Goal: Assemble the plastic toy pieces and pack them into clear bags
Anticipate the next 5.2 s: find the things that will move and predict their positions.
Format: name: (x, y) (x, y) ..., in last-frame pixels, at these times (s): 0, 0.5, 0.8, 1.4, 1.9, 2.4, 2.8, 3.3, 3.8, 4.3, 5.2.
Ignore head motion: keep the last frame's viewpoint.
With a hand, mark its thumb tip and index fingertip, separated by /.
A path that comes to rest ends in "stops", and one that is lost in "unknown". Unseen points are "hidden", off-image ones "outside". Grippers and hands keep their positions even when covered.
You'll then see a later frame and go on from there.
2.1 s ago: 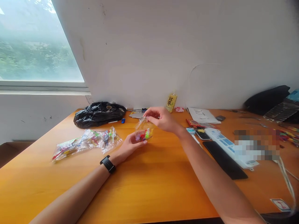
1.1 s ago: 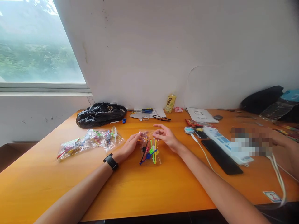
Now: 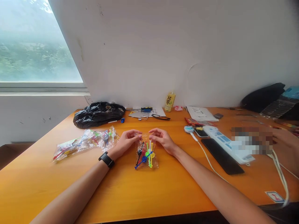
left hand: (144, 136)/(142, 135) (144, 137)/(142, 135) (142, 134)/(141, 135) (145, 138)/(144, 140) (142, 135)/(142, 135) (146, 139)/(146, 135) (146, 139)/(144, 142) (142, 137)/(143, 138) (145, 140)/(145, 140) (144, 140)/(145, 142) (145, 140)/(143, 142)
right hand: (150, 138)/(150, 134) (150, 136)/(151, 134) (151, 134)/(151, 133) (149, 137)/(149, 136) (153, 134)/(152, 134) (147, 139)/(148, 140) (149, 138)/(149, 138) (154, 134)/(152, 134) (149, 136)/(148, 138) (149, 138)/(147, 138) (149, 139)/(152, 140)

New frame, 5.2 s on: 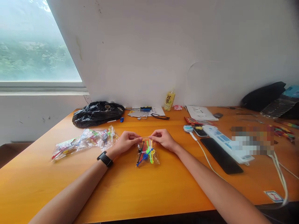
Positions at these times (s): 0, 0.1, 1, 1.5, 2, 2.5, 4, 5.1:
small clear bag of colorful toy pieces: (147, 152) (146, 152) (133, 134) (127, 132) (121, 129) stops
left hand: (144, 139)/(142, 142) (143, 137)/(140, 142) (136, 133)/(137, 135) (133, 138)/(137, 138) (144, 140)/(144, 141) (136, 139)/(143, 141) (142, 137)/(134, 144) (132, 137)/(140, 136)
right hand: (148, 138)/(150, 139) (149, 137)/(152, 138) (153, 130)/(152, 133) (153, 130)/(152, 134) (149, 136)/(150, 140) (148, 139)/(149, 142) (153, 132)/(162, 137) (158, 137)/(152, 132)

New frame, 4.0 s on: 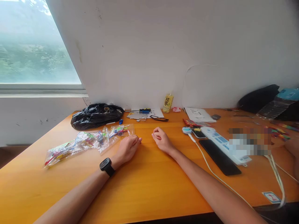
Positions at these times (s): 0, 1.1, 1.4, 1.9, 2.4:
small clear bag of colorful toy pieces: (121, 131) (121, 131) (121, 131) (121, 131) (136, 136)
left hand: (141, 139)/(133, 146) (131, 139)/(139, 138) (134, 138)/(138, 133) (130, 137)/(134, 135) (136, 137)/(143, 134)
right hand: (152, 134)/(161, 139) (157, 139)/(151, 134) (153, 138)/(151, 136) (152, 138)/(150, 138) (148, 141)/(147, 134)

